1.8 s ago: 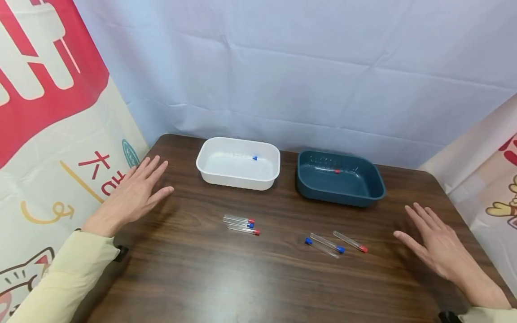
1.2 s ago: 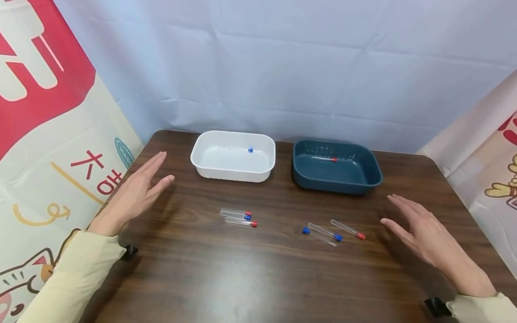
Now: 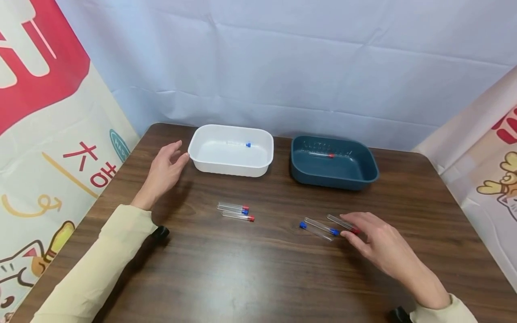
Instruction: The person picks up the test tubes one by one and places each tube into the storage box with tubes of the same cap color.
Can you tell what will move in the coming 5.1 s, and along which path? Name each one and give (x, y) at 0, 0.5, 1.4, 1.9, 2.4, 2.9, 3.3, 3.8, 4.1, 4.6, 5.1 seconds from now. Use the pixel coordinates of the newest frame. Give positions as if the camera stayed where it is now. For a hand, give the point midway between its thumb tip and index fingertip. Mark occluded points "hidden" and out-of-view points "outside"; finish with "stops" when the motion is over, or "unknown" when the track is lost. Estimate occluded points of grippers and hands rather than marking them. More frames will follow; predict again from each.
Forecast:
white plastic storage box: (231, 150) (231, 150) (231, 150) (231, 150) (231, 152) (231, 155) (230, 158) stops
clear test tube with blue cap: (316, 232) (316, 232) (316, 232) (316, 232) (313, 233) (311, 235) (310, 236) (305, 238) (303, 239) (300, 239) (297, 239)
left hand: (191, 147) (197, 142) (201, 142) (201, 143) (201, 146) (202, 150) (201, 152) (200, 156) (199, 158) (199, 160) unknown
right hand: (347, 226) (335, 227) (324, 230) (323, 232) (320, 235) (316, 236) (313, 237) (310, 240) (308, 240) (303, 238) (300, 235)

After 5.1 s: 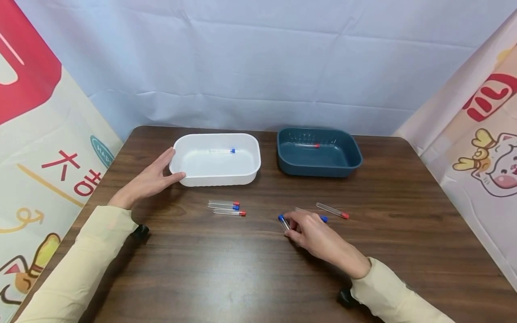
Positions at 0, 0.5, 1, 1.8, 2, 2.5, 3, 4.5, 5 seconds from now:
clear test tube with blue cap: (288, 230) (285, 230) (284, 230) (284, 231) (284, 231) (284, 231) (284, 232) (250, 170) (235, 154)
right hand: (290, 226) (289, 223) (288, 223) (286, 230) (287, 231) (287, 231) (288, 232) (255, 172) (239, 156)

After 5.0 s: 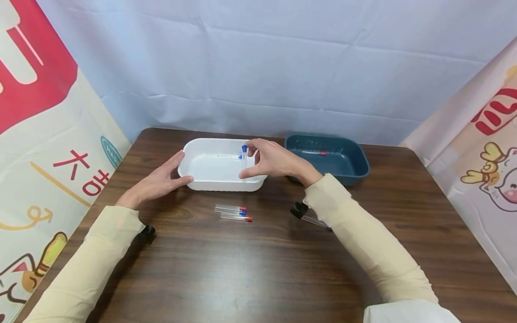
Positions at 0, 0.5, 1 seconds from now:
clear test tube with blue cap: (244, 159) (236, 153) (227, 154)
right hand: (248, 161) (240, 155) (231, 156)

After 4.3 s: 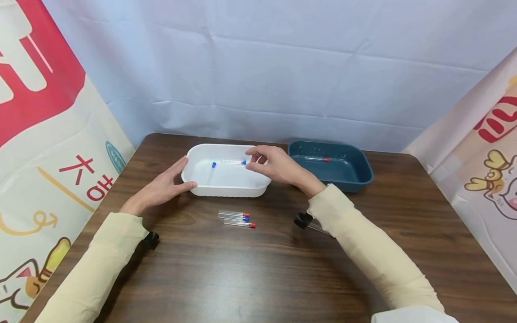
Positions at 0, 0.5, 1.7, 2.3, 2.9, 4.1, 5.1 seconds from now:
clear test tube with blue cap: (321, 230) (321, 230) (321, 230) (321, 230) (321, 230) (316, 230) (308, 230)
right hand: (252, 161) (270, 169) (304, 194) (320, 209) (327, 222) (320, 231) (311, 228)

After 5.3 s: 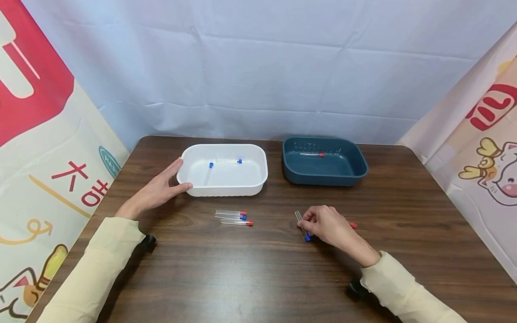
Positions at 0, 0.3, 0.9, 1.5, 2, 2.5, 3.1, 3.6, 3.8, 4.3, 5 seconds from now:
clear test tube with blue cap: (303, 226) (302, 226) (301, 226) (301, 227) (301, 225) (301, 225) (301, 224) (301, 224) (301, 225) (300, 225) (296, 210)
right hand: (308, 225) (307, 224) (306, 224) (305, 222) (305, 225) (304, 225) (303, 225) (303, 225) (304, 226) (303, 227) (298, 211)

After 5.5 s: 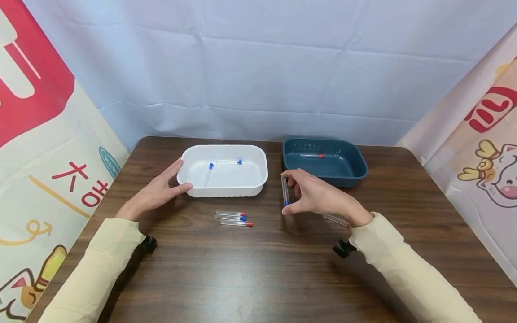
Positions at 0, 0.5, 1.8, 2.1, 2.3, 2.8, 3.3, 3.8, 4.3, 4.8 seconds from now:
clear test tube with blue cap: (285, 191) (272, 178) (238, 162) (231, 161) (229, 161) (225, 164) (221, 167) (217, 174) stops
right hand: (287, 193) (275, 181) (240, 162) (234, 162) (232, 162) (228, 164) (224, 166) (221, 167) (229, 164) (241, 159)

